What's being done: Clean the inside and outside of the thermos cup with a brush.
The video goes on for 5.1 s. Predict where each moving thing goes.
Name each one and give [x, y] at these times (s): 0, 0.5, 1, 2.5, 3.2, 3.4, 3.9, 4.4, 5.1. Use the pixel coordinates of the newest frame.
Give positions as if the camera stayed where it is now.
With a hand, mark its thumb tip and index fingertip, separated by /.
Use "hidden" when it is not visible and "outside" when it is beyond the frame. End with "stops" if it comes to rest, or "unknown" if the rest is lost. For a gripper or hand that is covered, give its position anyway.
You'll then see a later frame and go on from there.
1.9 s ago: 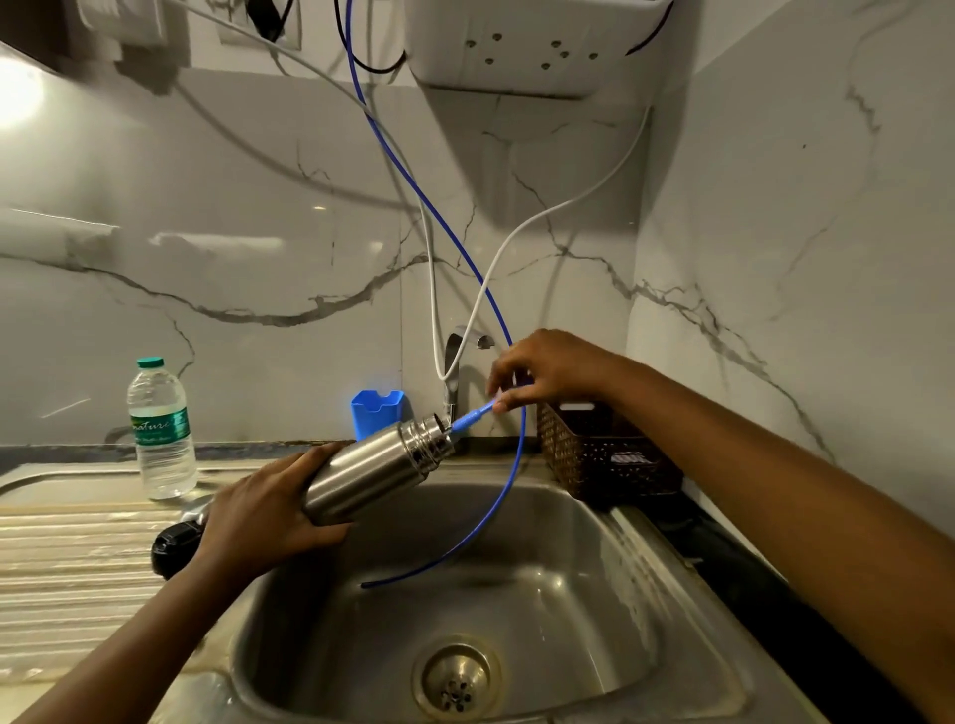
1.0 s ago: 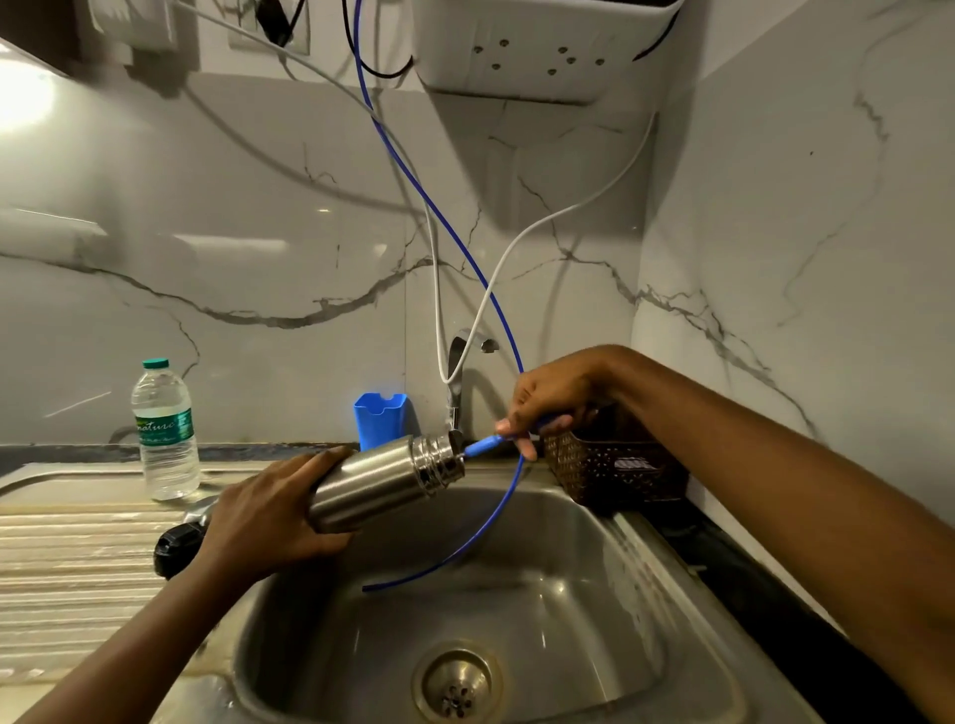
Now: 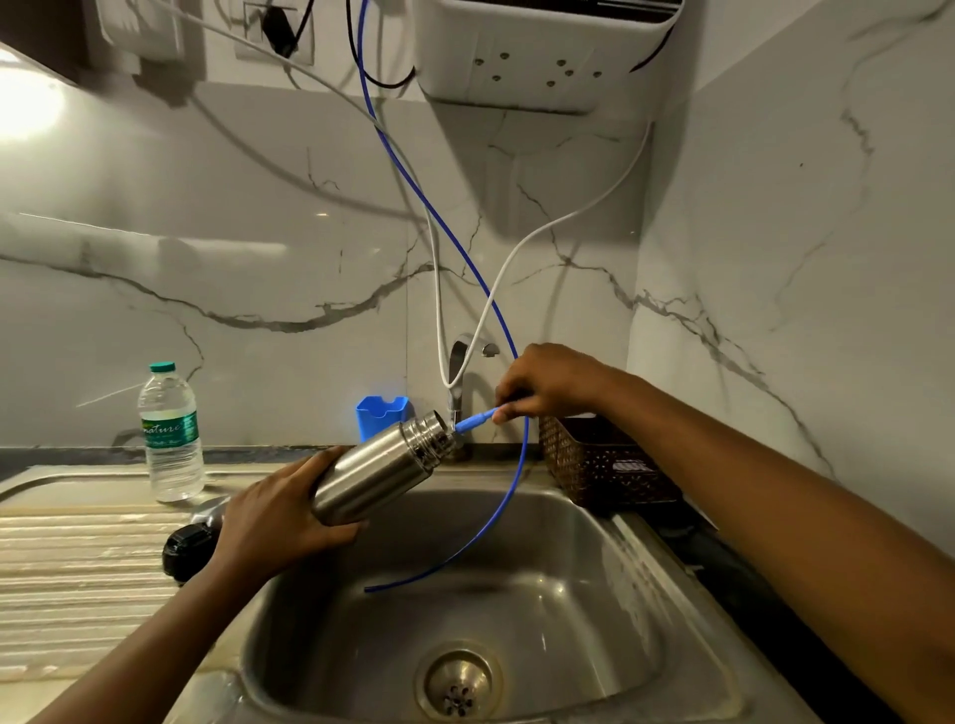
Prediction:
stainless steel thermos: [352, 484] [353, 485] [353, 485] [358, 480] [346, 486] [342, 489] [336, 496] [328, 503] [319, 508]
blue and white bottle brush: [464, 425] [467, 420] [466, 418] [461, 396] [480, 347] [484, 345] [496, 348] stops
left hand: [364, 527]/[349, 448] [369, 526]/[350, 441] [372, 527]/[354, 439] [382, 513]/[355, 441] [356, 511]/[350, 470] [352, 517]/[348, 482] [343, 526]/[346, 492] [320, 537]/[332, 495] [313, 529]/[319, 503]
right hand: [493, 415]/[500, 414] [492, 406]/[499, 395] [501, 415]/[505, 401] [454, 396]/[470, 389] [502, 326]/[502, 323] [509, 326]/[508, 324] [522, 330]/[520, 329] stops

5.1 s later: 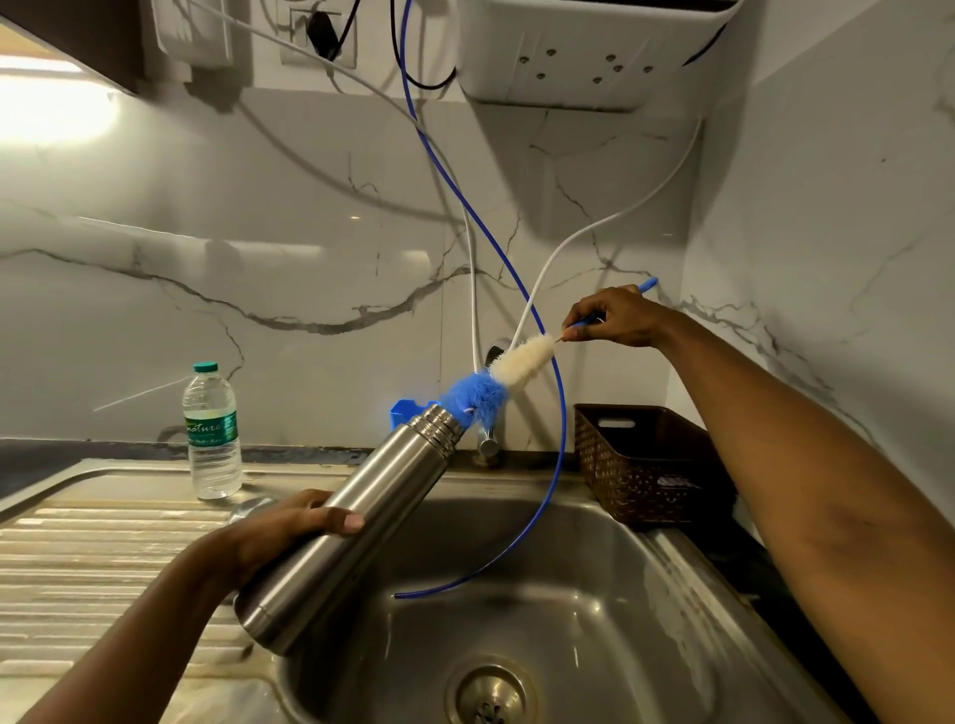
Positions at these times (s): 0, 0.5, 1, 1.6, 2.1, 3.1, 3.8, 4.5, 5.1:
stainless steel thermos: [358, 518] [343, 507] [308, 466] [324, 467] [327, 471] [379, 501] [391, 504] [404, 511] [412, 509]
blue and white bottle brush: [537, 351] [564, 336] [511, 354] [440, 358] [459, 345] [507, 429] [537, 436] [543, 440] [518, 432]
left hand: [355, 542]/[357, 510] [355, 523]/[342, 504] [336, 456]/[309, 464] [352, 474]/[316, 468] [344, 475]/[327, 471] [397, 504]/[380, 493] [405, 508]/[405, 514] [409, 506]/[422, 522] [418, 515]/[429, 509]
right hand: [564, 337]/[564, 335] [606, 319]/[609, 318] [550, 350]/[555, 343] [456, 327]/[461, 320] [487, 316]/[486, 304] [562, 459]/[544, 436] [589, 472]/[572, 450] [595, 476]/[582, 455] [569, 471]/[555, 450]

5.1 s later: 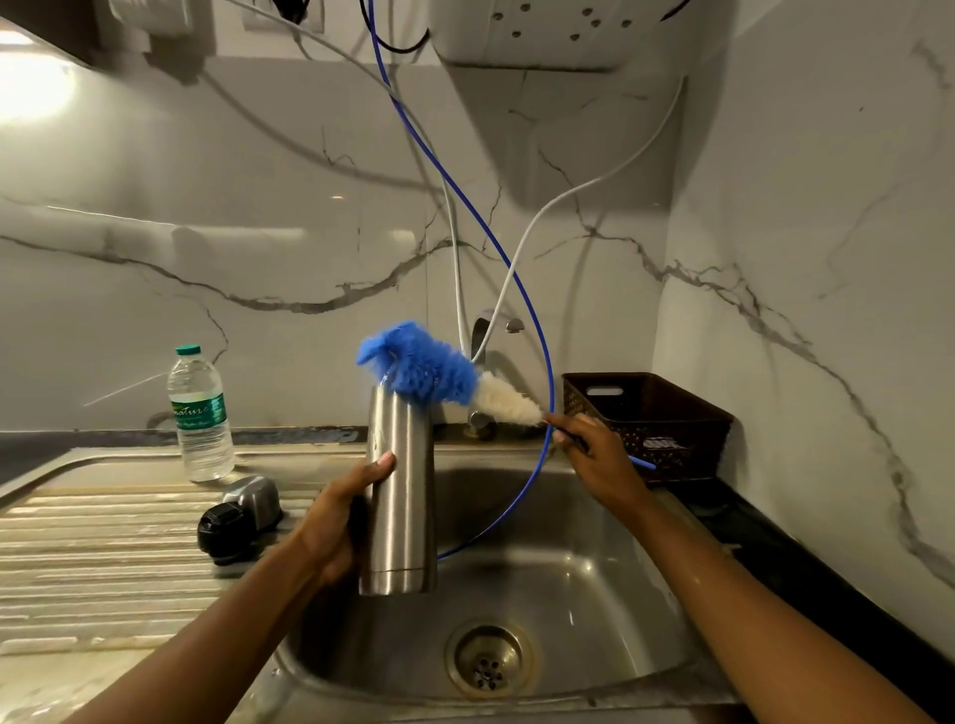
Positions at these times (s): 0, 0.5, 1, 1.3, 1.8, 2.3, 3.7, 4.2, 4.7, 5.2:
stainless steel thermos: [400, 476] [380, 467] [400, 481] [377, 469] [397, 482] [375, 473] [391, 485] [389, 473] [374, 479] [338, 467]
blue and white bottle brush: [504, 400] [525, 412] [511, 408] [531, 414] [501, 393] [526, 408] [495, 412] [512, 414] [504, 410] [522, 401]
left hand: [404, 480]/[418, 477] [388, 471]/[413, 478] [392, 448]/[409, 470] [382, 465]/[413, 464] [389, 470]/[415, 463] [368, 463]/[413, 461] [390, 465]/[421, 473] [382, 455]/[409, 462] [357, 453]/[421, 460] [338, 435]/[338, 446]
right hand: [555, 435]/[541, 416] [573, 445]/[560, 425] [560, 438]/[546, 418] [581, 444]/[567, 426] [552, 429]/[539, 408] [572, 442]/[561, 421] [545, 446]/[531, 427] [554, 450]/[542, 429] [545, 452]/[533, 432] [562, 416]/[553, 405]

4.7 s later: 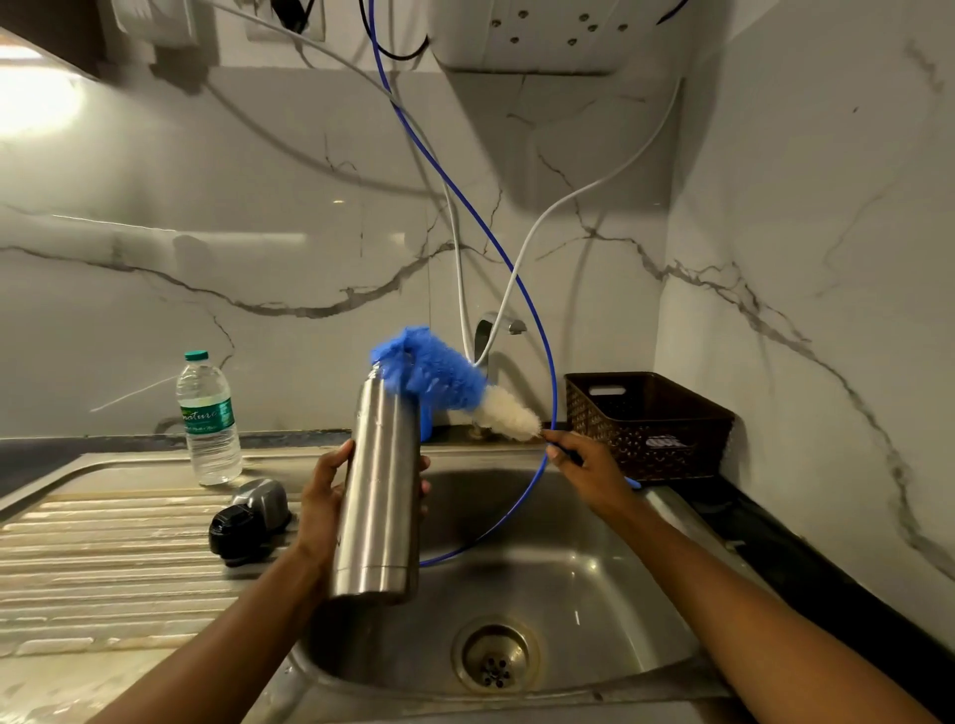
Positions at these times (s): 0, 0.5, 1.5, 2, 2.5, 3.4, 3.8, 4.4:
stainless steel thermos: [382, 479] [345, 469] [341, 476] [343, 472] [350, 473] [356, 475] [368, 471] [362, 460]
blue and white bottle brush: [507, 411] [525, 401] [430, 346] [472, 352] [503, 453] [489, 437] [486, 411] [480, 411]
left hand: [366, 454]/[427, 461] [345, 437]/[345, 447] [333, 452]/[340, 460] [329, 445]/[342, 457] [330, 440]/[354, 453] [334, 436]/[376, 454] [333, 438]/[378, 448] [326, 431]/[367, 446]
right hand: [548, 452]/[536, 431] [565, 416]/[556, 405] [448, 317]/[442, 307] [491, 350]/[495, 334] [549, 466]/[536, 454] [534, 454]/[518, 440] [527, 434]/[516, 422] [519, 435]/[508, 423]

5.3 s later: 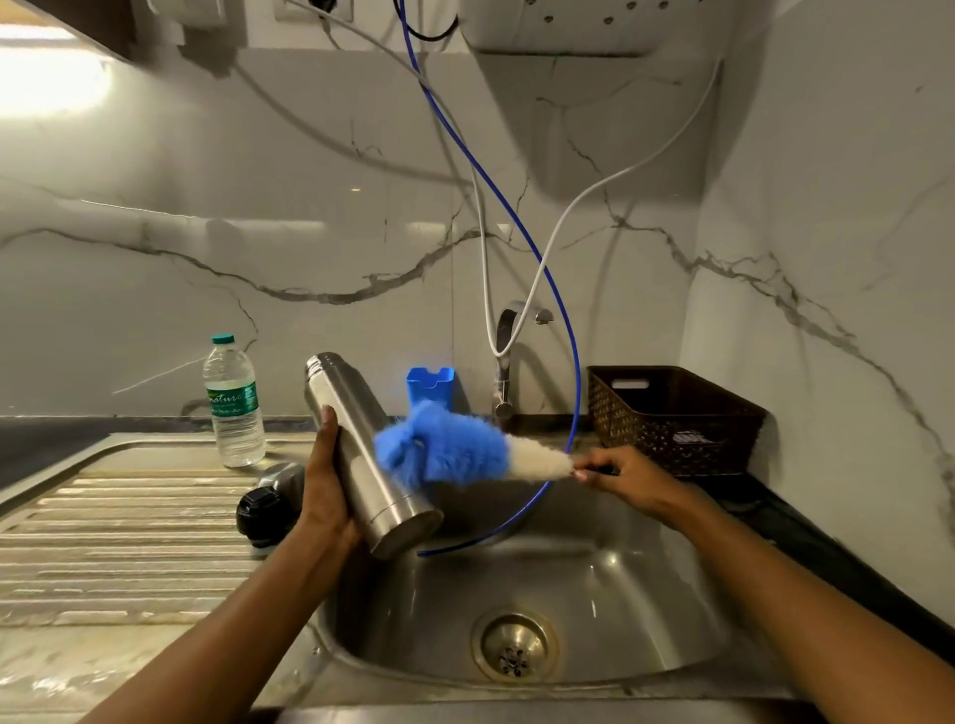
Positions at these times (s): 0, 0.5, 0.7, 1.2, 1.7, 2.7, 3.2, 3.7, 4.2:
stainless steel thermos: [366, 451] [372, 449] [355, 443] [370, 452] [385, 449] [373, 431] [364, 441] [379, 452] [388, 441]
blue and white bottle brush: [534, 461] [507, 423] [546, 470] [535, 463] [501, 415] [522, 414] [556, 464] [537, 462] [525, 434]
left hand: [338, 414]/[380, 424] [330, 406]/[379, 421] [340, 404]/[371, 424] [352, 407]/[387, 424] [345, 404]/[387, 424] [354, 411]/[391, 419] [353, 414]/[391, 418] [372, 413]/[401, 422] [359, 419]/[391, 424]
right hand: [575, 478]/[560, 465] [551, 447]/[537, 435] [588, 486]/[574, 475] [578, 479]/[563, 468] [543, 439]/[530, 431] [566, 442]/[551, 433] [598, 483]/[585, 471] [576, 482]/[562, 473] [567, 468]/[551, 458]

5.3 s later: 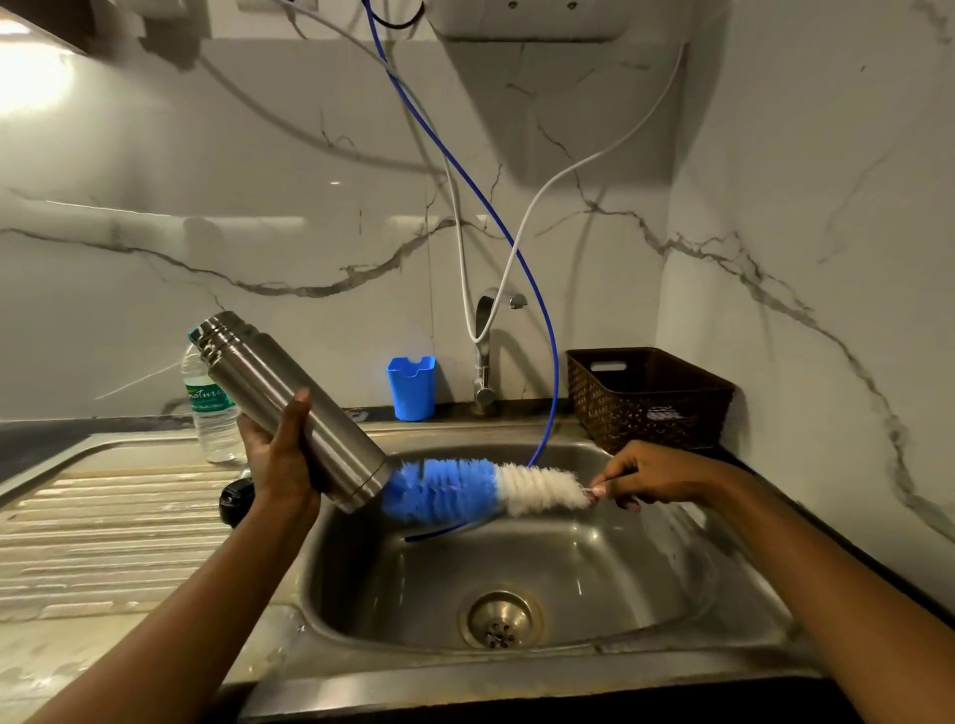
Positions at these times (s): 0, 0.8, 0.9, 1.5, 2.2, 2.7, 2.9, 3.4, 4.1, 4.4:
stainless steel thermos: [293, 409] [333, 424] [339, 425] [340, 423] [344, 422] [345, 425] [345, 425] [342, 427] [375, 411] [349, 402]
blue and white bottle brush: [540, 490] [522, 510] [500, 522] [507, 513] [526, 514] [517, 521] [532, 509] [520, 519] [545, 445] [549, 444]
left hand: [307, 398]/[265, 390] [363, 419]/[317, 397] [368, 420]/[324, 398] [370, 418]/[326, 398] [377, 414]/[331, 394] [373, 418]/[329, 400] [371, 414]/[329, 402] [371, 418]/[322, 400] [410, 413]/[367, 366] [386, 440]/[386, 357]
right hand: [593, 492]/[585, 500] [567, 504]/[562, 516] [550, 512]/[546, 526] [555, 505]/[549, 518] [573, 506]/[568, 525] [569, 509]/[566, 530] [579, 501]/[577, 521] [574, 506]/[572, 527] [581, 470]/[572, 475] [586, 476]/[575, 483]

